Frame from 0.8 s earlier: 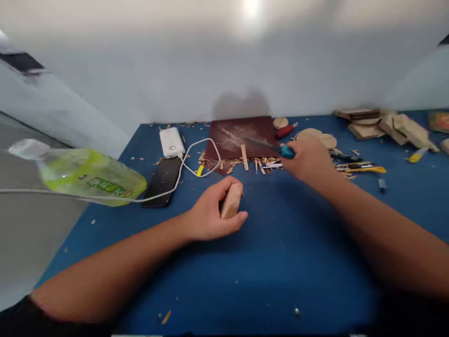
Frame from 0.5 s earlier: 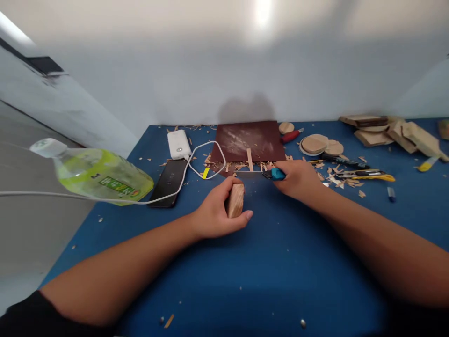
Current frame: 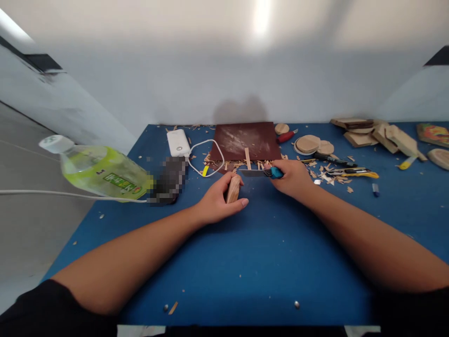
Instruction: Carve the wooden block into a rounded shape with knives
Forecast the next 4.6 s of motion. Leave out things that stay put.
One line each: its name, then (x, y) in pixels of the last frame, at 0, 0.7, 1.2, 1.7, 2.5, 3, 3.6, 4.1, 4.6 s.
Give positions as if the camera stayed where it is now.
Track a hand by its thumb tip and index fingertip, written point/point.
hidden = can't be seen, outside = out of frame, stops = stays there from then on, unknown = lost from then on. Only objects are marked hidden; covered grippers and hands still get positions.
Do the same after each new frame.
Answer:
rounded wooden block: (234, 189) (226, 148) (162, 35) (188, 55) outside outside (169, 38) (278, 89) (308, 99)
blue-handled long-blade knife: (265, 172) (236, 123) outside outside outside outside outside (311, 47) (359, 72)
left hand: (248, 202)/(241, 188) (239, 177)/(214, 146) (290, 196)/(331, 207) (287, 170)/(320, 192) (304, 176)/(314, 184) unknown
right hand: (269, 173)/(273, 177) (227, 147)/(241, 151) (149, 10)/(189, 36) (177, 34)/(211, 57) outside outside/(205, 23) (157, 2)/(213, 53) (280, 78)/(298, 91) (321, 88)/(326, 109)

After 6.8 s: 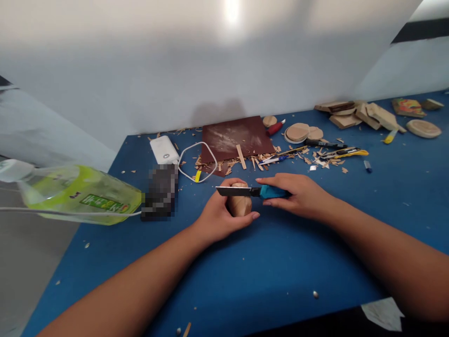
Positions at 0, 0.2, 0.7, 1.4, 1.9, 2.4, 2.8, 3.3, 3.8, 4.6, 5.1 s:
blue-handled long-blade knife: (255, 191) (255, 192) (258, 198) (269, 176) (261, 181) (260, 194) (257, 201) (256, 205) (257, 204) (261, 188) (266, 171)
left hand: (258, 215)/(246, 186) (258, 215)/(247, 187) (263, 223)/(250, 196) (258, 223)/(246, 198) (255, 223)/(251, 193) (253, 204)/(256, 195) (254, 208)/(258, 188) (257, 211)/(264, 193) (257, 215)/(266, 199) (251, 219)/(260, 201) (248, 217)/(258, 187)
right hand: (267, 204)/(255, 183) (266, 205)/(255, 183) (260, 211)/(274, 198) (271, 182)/(286, 184) (272, 190)/(267, 183) (272, 199)/(279, 198) (275, 200)/(281, 201) (273, 203)/(279, 204) (271, 194)/(280, 200) (279, 185)/(284, 187) (275, 182)/(286, 183)

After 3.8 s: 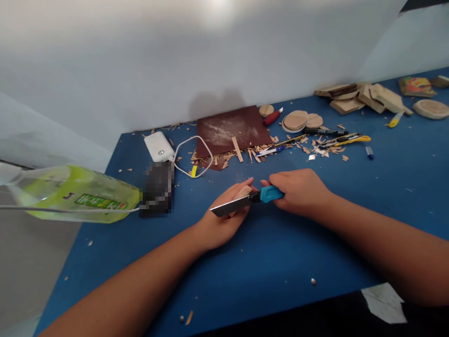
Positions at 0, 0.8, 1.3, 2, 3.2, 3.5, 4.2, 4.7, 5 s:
rounded wooden block: (239, 199) (241, 193) (233, 193) (230, 194) (232, 193) (231, 194) (232, 189) (231, 195) (232, 196)
blue-handled long-blade knife: (254, 197) (257, 181) (262, 163) (251, 182) (275, 139) (253, 184) (255, 170) (252, 189) (251, 187)
left hand: (253, 208)/(261, 192) (247, 212)/(256, 194) (244, 211)/(253, 180) (244, 193)/(247, 181) (248, 193)/(248, 179) (248, 193)/(250, 187) (246, 191)/(247, 180) (246, 194)/(249, 185) (249, 196)/(249, 181)
right hand: (267, 186)/(277, 191) (276, 176)/(281, 178) (271, 174)/(283, 175) (262, 193)/(275, 190) (280, 156)/(303, 160) (261, 197)/(282, 188) (269, 177)/(293, 172) (260, 199)/(283, 190) (260, 199)/(280, 189)

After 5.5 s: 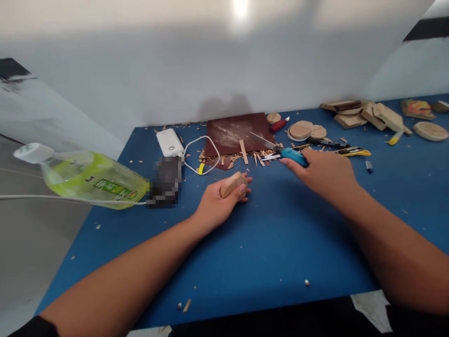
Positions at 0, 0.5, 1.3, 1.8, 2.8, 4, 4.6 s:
rounded wooden block: (234, 185) (235, 192) (234, 190) (234, 187) (232, 185) (237, 195) (237, 196)
blue-handled long-blade knife: (278, 149) (254, 185) (258, 181) (258, 176) (258, 174) (262, 185) (267, 181)
left hand: (249, 185)/(248, 177) (252, 191)/(252, 180) (247, 188)/(249, 181) (244, 184)/(244, 190) (244, 183)/(243, 188) (253, 197)/(254, 192) (252, 196)/(251, 189)
right hand: (280, 164)/(302, 169) (262, 196)/(283, 192) (264, 192)/(287, 190) (266, 188)/(290, 182) (273, 179)/(297, 178) (269, 196)/(288, 191) (273, 193)/(290, 188)

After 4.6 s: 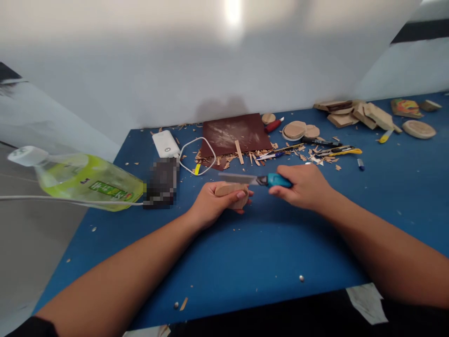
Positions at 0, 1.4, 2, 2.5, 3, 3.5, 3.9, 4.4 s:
blue-handled long-blade knife: (262, 180) (254, 190) (257, 188) (266, 171) (255, 195) (269, 161) (258, 194) (256, 194)
left hand: (247, 195)/(247, 188) (249, 200)/(252, 197) (249, 202)/(251, 194) (248, 199)/(247, 200) (249, 208)/(250, 200) (253, 215)/(253, 208) (247, 202)/(249, 192) (247, 202)/(249, 197)
right hand: (267, 191)/(284, 186) (261, 198)/(280, 193) (262, 197)/(279, 192) (270, 181)/(290, 182) (262, 204)/(279, 195) (273, 168)/(293, 173) (264, 202)/(284, 193) (263, 203)/(280, 194)

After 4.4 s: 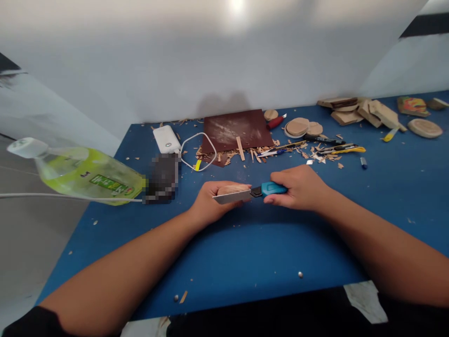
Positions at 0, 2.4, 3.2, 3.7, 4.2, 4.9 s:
rounded wooden block: (234, 191) (188, 147) (241, 192) (205, 160) (234, 182) (235, 189)
blue-handled long-blade knife: (256, 191) (325, 122) (315, 122) (299, 127) (264, 166) (256, 178)
left hand: (248, 198)/(250, 194) (170, 143)/(211, 138) (230, 176)/(249, 174) (188, 141)/(222, 145) (242, 186)/(247, 175) (254, 204)/(244, 177)
right hand: (263, 200)/(281, 192) (337, 115)/(312, 146) (328, 124)/(300, 155) (285, 145)/(289, 160) (268, 176)/(277, 182) (268, 185)/(266, 183)

